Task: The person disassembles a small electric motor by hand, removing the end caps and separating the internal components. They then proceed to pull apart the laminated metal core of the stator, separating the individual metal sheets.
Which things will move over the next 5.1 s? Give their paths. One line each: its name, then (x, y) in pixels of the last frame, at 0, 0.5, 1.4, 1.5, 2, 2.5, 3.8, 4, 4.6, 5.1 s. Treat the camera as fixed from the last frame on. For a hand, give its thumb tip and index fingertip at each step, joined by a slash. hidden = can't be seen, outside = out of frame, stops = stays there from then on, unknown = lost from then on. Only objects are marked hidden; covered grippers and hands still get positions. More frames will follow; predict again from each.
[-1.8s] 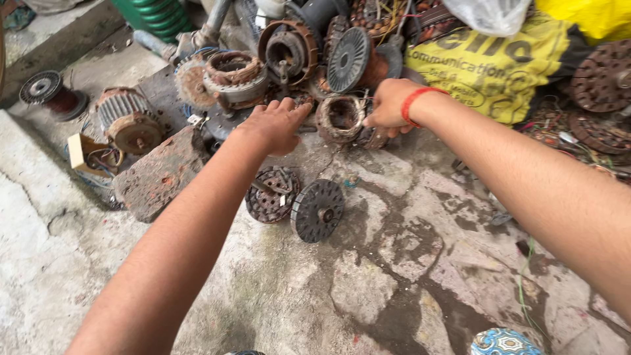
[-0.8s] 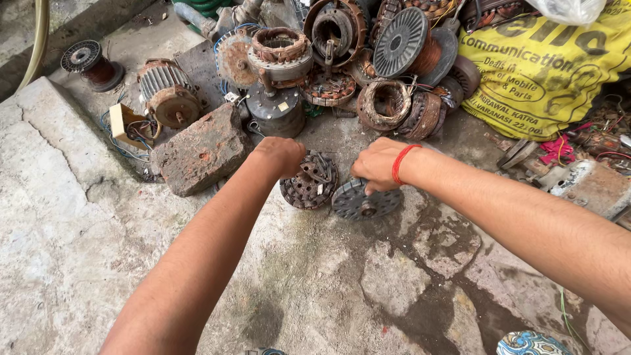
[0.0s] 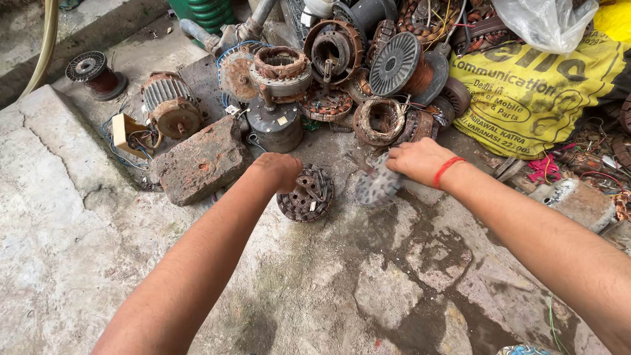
rusty brown fan stator with shaft: (305, 193) (308, 192) (310, 198) (311, 199) (314, 202) (301, 184) (319, 201) (319, 202) (318, 201) (324, 190)
gray slotted stator core with shaft: (379, 183) (398, 194) (390, 181) (390, 181) (397, 184) stops
left hand: (304, 195)/(290, 174) (307, 194)/(289, 174) (306, 186)/(311, 178) (304, 185)/(310, 177) (312, 187)/(318, 182) (331, 194)/(334, 185) (312, 187)/(315, 183) (314, 185)/(319, 175) (327, 177)/(315, 166) (325, 168)/(316, 165)
right hand: (403, 168)/(394, 167) (417, 175)/(410, 171) (397, 178)/(401, 170) (404, 177)/(402, 170) (341, 207)/(329, 185) (334, 211)/(340, 199) (330, 186)/(339, 196) (329, 194)/(334, 191) (327, 188)/(329, 185) (331, 191)/(332, 200)

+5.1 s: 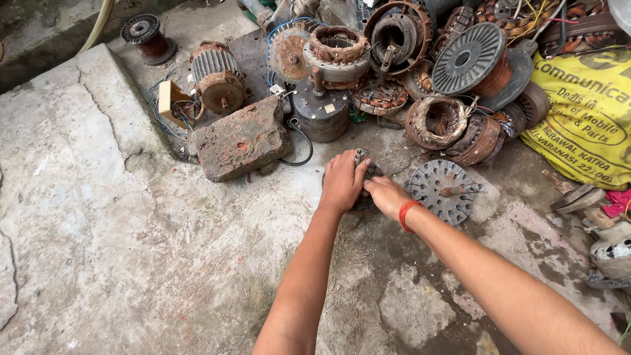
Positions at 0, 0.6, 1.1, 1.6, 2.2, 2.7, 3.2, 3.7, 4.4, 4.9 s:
left hand: (368, 161)/(359, 156) (373, 164)/(365, 157) (364, 157)/(359, 157) (368, 159)/(360, 157) (371, 158)/(364, 151) (372, 160)/(380, 160) (372, 141)/(380, 141) (346, 144)/(354, 144) (357, 160)/(366, 162) (366, 159)/(376, 163)
right hand: (368, 185)/(367, 194) (377, 187)/(375, 200) (384, 186)/(382, 199) (379, 185)/(376, 198) (365, 194)/(368, 194) (380, 204)/(386, 203) (378, 189)/(387, 199) (421, 170)/(425, 190) (399, 146)/(409, 124) (378, 202)/(380, 200)

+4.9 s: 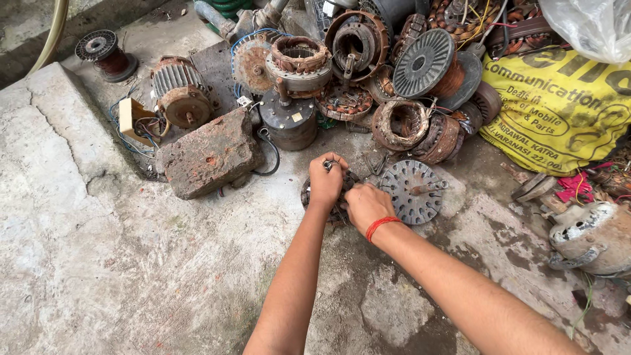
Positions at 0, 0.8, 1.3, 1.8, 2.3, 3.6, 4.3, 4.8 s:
rusty brown fan stator with shaft: (334, 195) (337, 194) (341, 201) (339, 200) (340, 190) (318, 189) (318, 187) (313, 192)
left hand: (336, 165)/(345, 167) (350, 162)/(356, 165) (360, 168)/(351, 179) (348, 161)/(352, 164) (338, 157)/(342, 147) (320, 159)/(327, 165) (317, 156)/(326, 160) (314, 156)/(323, 161)
right hand: (350, 206)/(352, 204) (359, 202)/(362, 204) (365, 202)/(369, 205) (353, 190)/(350, 200) (359, 174)/(357, 182) (347, 195)/(357, 197) (331, 186)/(329, 191) (328, 168)/(326, 178)

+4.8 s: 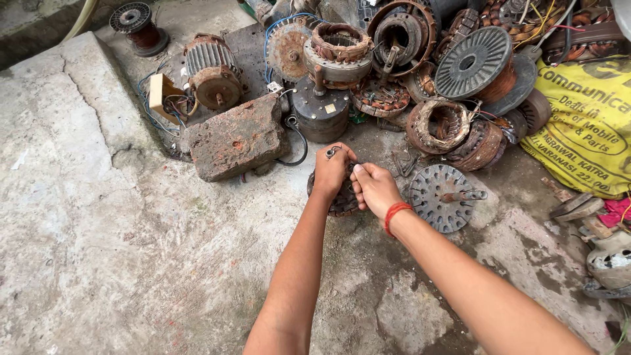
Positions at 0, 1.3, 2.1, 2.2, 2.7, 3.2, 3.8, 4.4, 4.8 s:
right hand: (358, 167)/(355, 178) (362, 183)/(364, 181) (380, 221)/(380, 221) (410, 237)/(407, 232) (410, 179)/(424, 159) (352, 194)/(352, 190) (403, 215)/(401, 219) (367, 189)/(370, 181) (347, 192)/(347, 188)

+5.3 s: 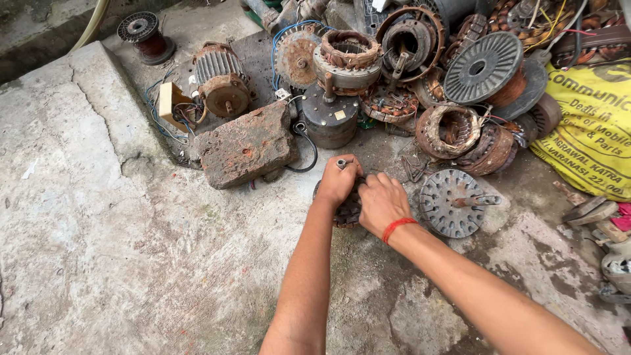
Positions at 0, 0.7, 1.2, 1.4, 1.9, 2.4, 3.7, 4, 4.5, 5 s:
left hand: (353, 166)/(358, 172) (349, 168)/(356, 170) (355, 163)/(362, 162) (358, 161)/(360, 163) (349, 165)/(356, 168) (350, 169)/(346, 170) (342, 165)/(350, 165) (343, 165)/(351, 166) (344, 167)/(352, 167) (337, 167)/(344, 169)
right hand: (366, 202)/(363, 196) (416, 149)/(422, 133) (349, 167)/(356, 162) (350, 157)/(352, 155) (412, 110)/(420, 104) (406, 180)/(413, 176) (408, 224)/(415, 226) (411, 175)/(414, 163) (380, 207)/(381, 204) (386, 212)/(385, 214)

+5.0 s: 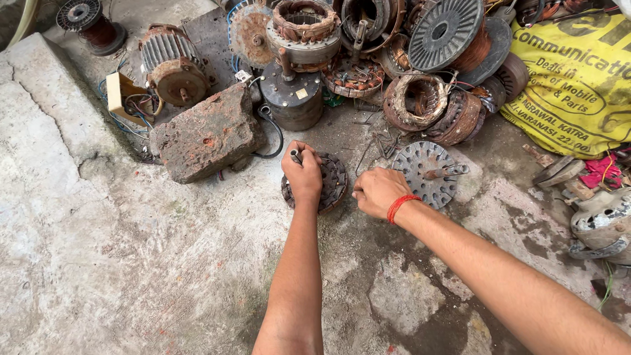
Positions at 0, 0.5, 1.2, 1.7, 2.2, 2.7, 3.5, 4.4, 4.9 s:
left hand: (306, 152)/(313, 154) (314, 148)/(318, 153) (321, 151)/(322, 154) (309, 154)/(314, 157) (307, 154)/(312, 156) (318, 152)/(320, 154) (309, 153)/(314, 156) stops
right hand: (360, 194)/(360, 195) (385, 197)/(386, 196) (356, 199)/(356, 199) (342, 178)/(337, 179) (339, 184)/(337, 191) (359, 177)/(360, 175) (348, 199)/(353, 200) (365, 197)/(362, 198) (354, 200)/(357, 197)

